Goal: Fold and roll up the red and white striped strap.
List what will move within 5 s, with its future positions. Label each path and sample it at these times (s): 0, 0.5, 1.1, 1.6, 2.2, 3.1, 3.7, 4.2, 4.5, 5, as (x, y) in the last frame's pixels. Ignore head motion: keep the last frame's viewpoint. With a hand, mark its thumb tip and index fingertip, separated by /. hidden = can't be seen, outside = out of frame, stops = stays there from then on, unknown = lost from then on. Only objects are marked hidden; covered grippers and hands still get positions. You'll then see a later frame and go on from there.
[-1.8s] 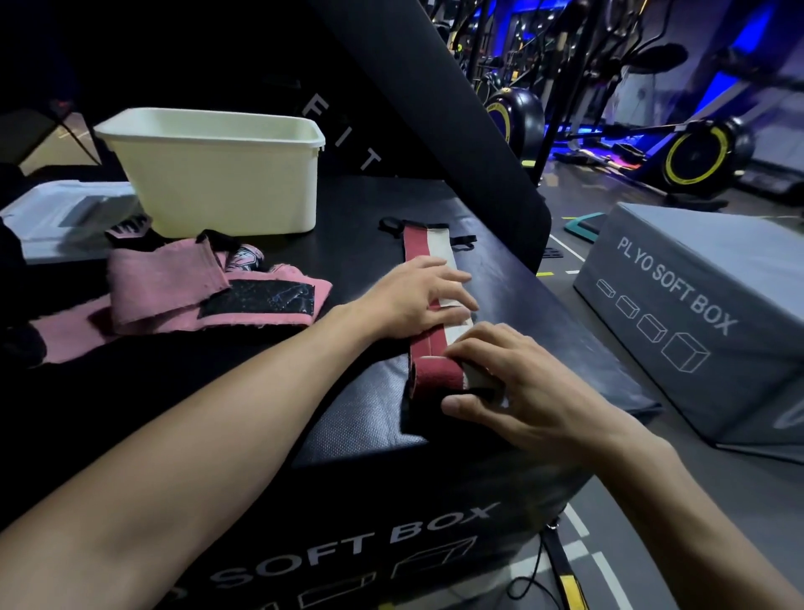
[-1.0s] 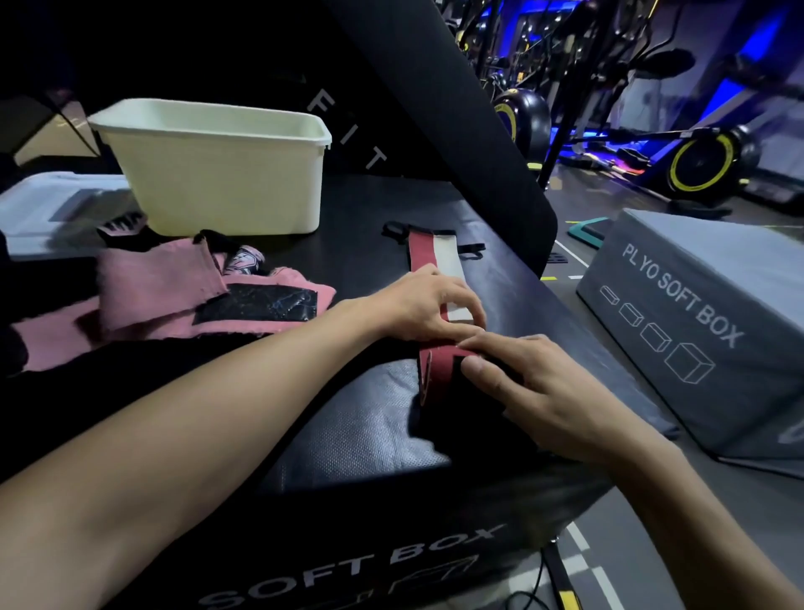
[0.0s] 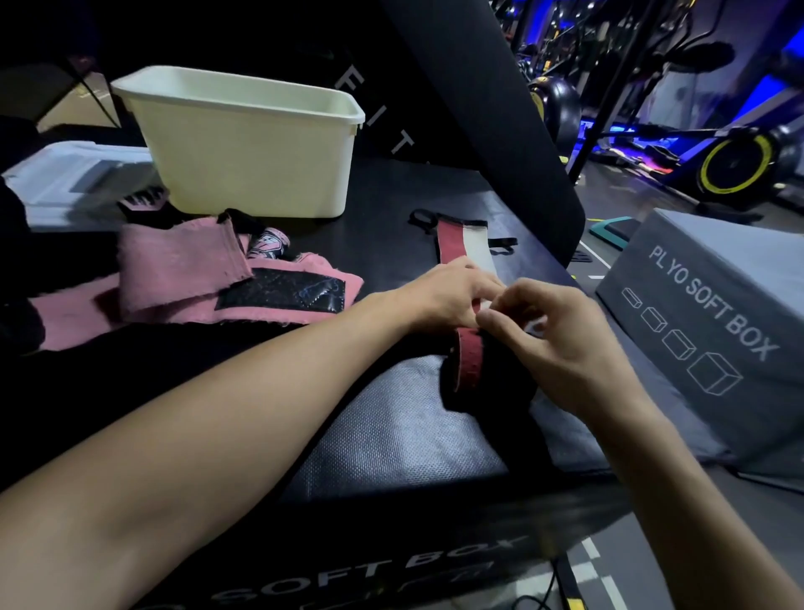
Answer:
red and white striped strap: (476, 346) (484, 340) (494, 359) (486, 351) (482, 349) (487, 352) (484, 345) (493, 349) (492, 345) (491, 354)
left hand: (489, 325)/(495, 322) (510, 306)/(508, 300) (501, 328)/(506, 329) (497, 329)/(514, 322) (498, 329)/(522, 303) (498, 314)/(497, 297) (490, 321)/(498, 305) (488, 313)/(501, 308) (486, 309)/(503, 308) (485, 311)/(507, 304)
right hand: (477, 313)/(490, 323) (478, 395)/(477, 317) (491, 410)/(478, 348) (502, 353)/(476, 340) (495, 322)/(478, 334) (481, 308)/(473, 321) (470, 304)/(493, 312) (473, 404)/(475, 325) (473, 363)/(475, 337) (478, 320)/(469, 317)

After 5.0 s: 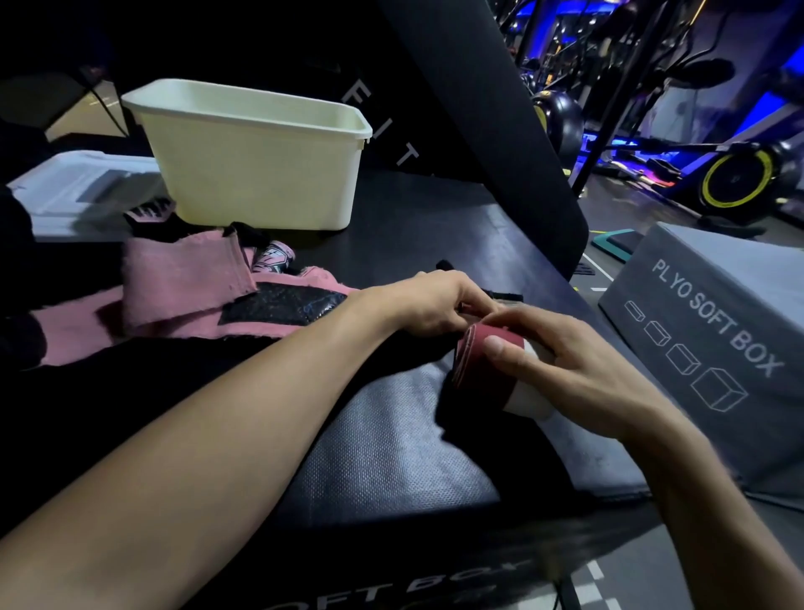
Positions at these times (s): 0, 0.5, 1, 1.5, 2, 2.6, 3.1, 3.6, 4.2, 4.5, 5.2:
red and white striped strap: (498, 374) (499, 357) (499, 356) (502, 345) (499, 344) (504, 324) (516, 319) (521, 318) (543, 289) (530, 300) (392, 386)
left hand: (491, 328)/(513, 322) (485, 331)/(503, 323) (474, 326)/(506, 319) (484, 317)/(502, 310) (440, 312)/(495, 319) (450, 269)/(486, 264) (491, 297)/(472, 324) (533, 289)/(507, 299) (530, 285)/(518, 253) (536, 311)/(528, 234) (420, 435)/(420, 320)
right hand: (486, 340)/(476, 335) (479, 304)/(473, 333) (475, 292)/(497, 308) (476, 380)/(490, 309) (478, 380)/(500, 325) (488, 343)/(508, 308) (518, 276)/(523, 319) (529, 280)/(526, 307) (549, 274)/(562, 269) (518, 315)/(548, 280) (455, 337)/(432, 346)

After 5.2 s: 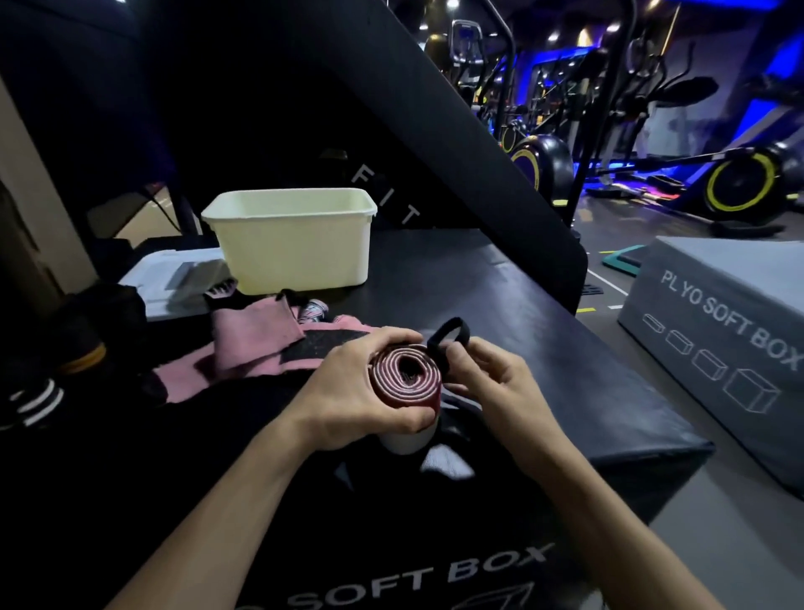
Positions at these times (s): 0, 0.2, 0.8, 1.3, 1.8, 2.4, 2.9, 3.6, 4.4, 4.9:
red and white striped strap: (407, 387) (409, 389) (410, 392) (410, 393) (409, 395) (410, 395) (410, 392) (420, 391) stops
left hand: (429, 417)/(423, 340) (429, 416)/(425, 344) (434, 418)/(423, 346) (435, 418)/(423, 346) (433, 418)/(422, 346) (440, 422)/(419, 341) (431, 431)/(412, 333) (439, 435)/(419, 349) (409, 431)/(411, 342) (403, 423)/(407, 335)
right hand: (445, 347)/(433, 357) (457, 343)/(452, 345) (480, 364)/(493, 369) (525, 382)/(540, 382) (513, 393)/(507, 392) (454, 423)/(436, 378) (418, 414)/(417, 360) (424, 413)/(427, 357) (403, 417)/(425, 352) (411, 415)/(427, 354)

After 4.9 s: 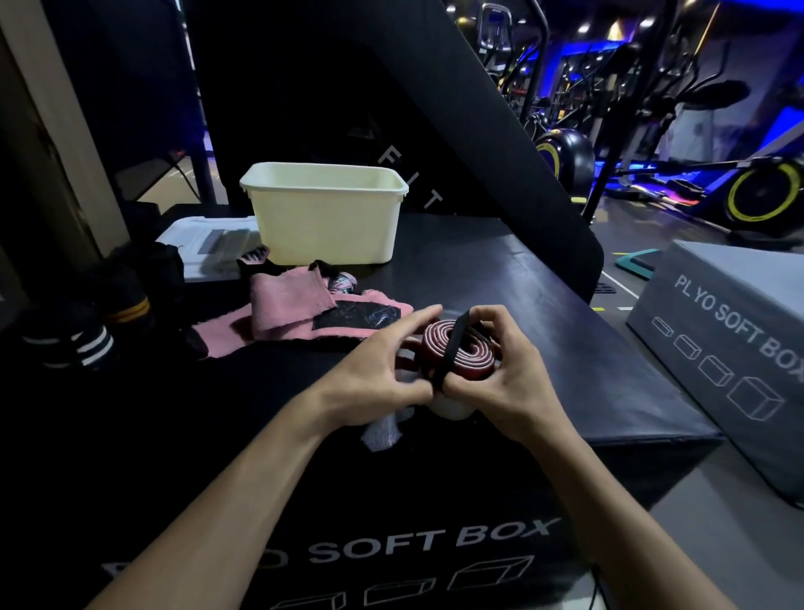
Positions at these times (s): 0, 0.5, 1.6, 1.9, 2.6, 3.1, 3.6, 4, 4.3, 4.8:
left hand: (433, 389)/(439, 310) (455, 339)/(439, 336) (419, 337)/(414, 341) (420, 329)/(415, 332) (425, 325)/(429, 333) (430, 322)/(427, 337) (432, 324)/(430, 336) (422, 326)/(422, 339) (421, 336)/(421, 345) (425, 333)/(427, 337)
right hand: (443, 381)/(461, 327) (437, 376)/(460, 329) (436, 371)/(443, 327) (435, 371)/(441, 326) (438, 378)/(443, 322) (442, 386)/(451, 294) (446, 392)/(451, 294) (472, 389)/(462, 313) (445, 379)/(458, 322) (451, 379)/(456, 333)

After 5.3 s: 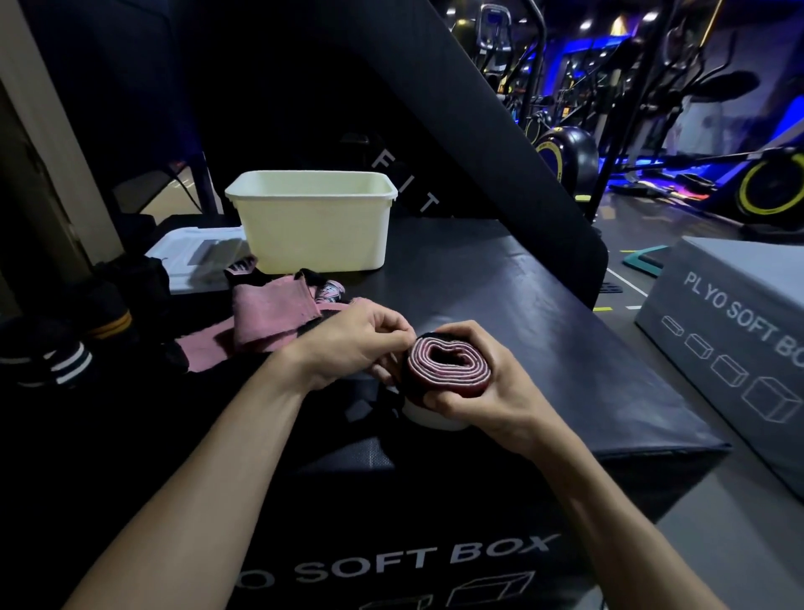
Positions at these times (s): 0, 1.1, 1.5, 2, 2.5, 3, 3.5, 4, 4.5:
red and white striped strap: (445, 376) (444, 376) (443, 377) (441, 379) (445, 373) (445, 351) (450, 327) (452, 317) (462, 315)
left hand: (413, 342)/(412, 354) (426, 329)/(422, 342) (431, 339)/(436, 352) (431, 338)/(428, 351) (421, 320)/(424, 335) (395, 349)/(398, 336) (383, 330)/(395, 323) (399, 335)/(401, 322) (414, 338)/(402, 345)
right hand: (429, 396)/(434, 342) (428, 398)/(436, 341) (429, 402)/(444, 321) (430, 404)/(440, 314) (432, 390)/(443, 325) (452, 309)/(434, 316) (472, 291)/(434, 299) (467, 299)/(426, 303) (469, 304)/(432, 306)

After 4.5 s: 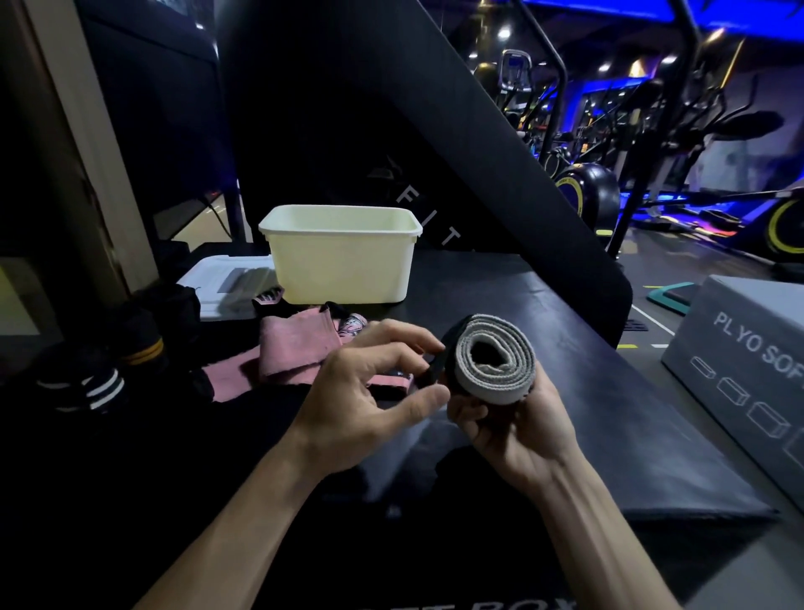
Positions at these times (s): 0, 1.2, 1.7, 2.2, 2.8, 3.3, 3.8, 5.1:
red and white striped strap: (490, 360) (467, 370) (469, 398) (469, 380) (462, 380) (461, 378) (457, 375) (443, 372)
left hand: (441, 383)/(428, 388) (463, 393)/(440, 362) (469, 405)/(448, 367) (454, 388)/(443, 405) (456, 397)/(431, 396) (441, 394)/(435, 389) (433, 392)/(422, 392) (428, 374)/(415, 375)
right hand: (495, 347)/(459, 349) (494, 367)/(444, 350) (464, 442)/(459, 356) (434, 416)/(476, 358) (460, 415)/(481, 359) (449, 411)/(462, 353) (446, 407)/(461, 351) (428, 402)/(456, 354)

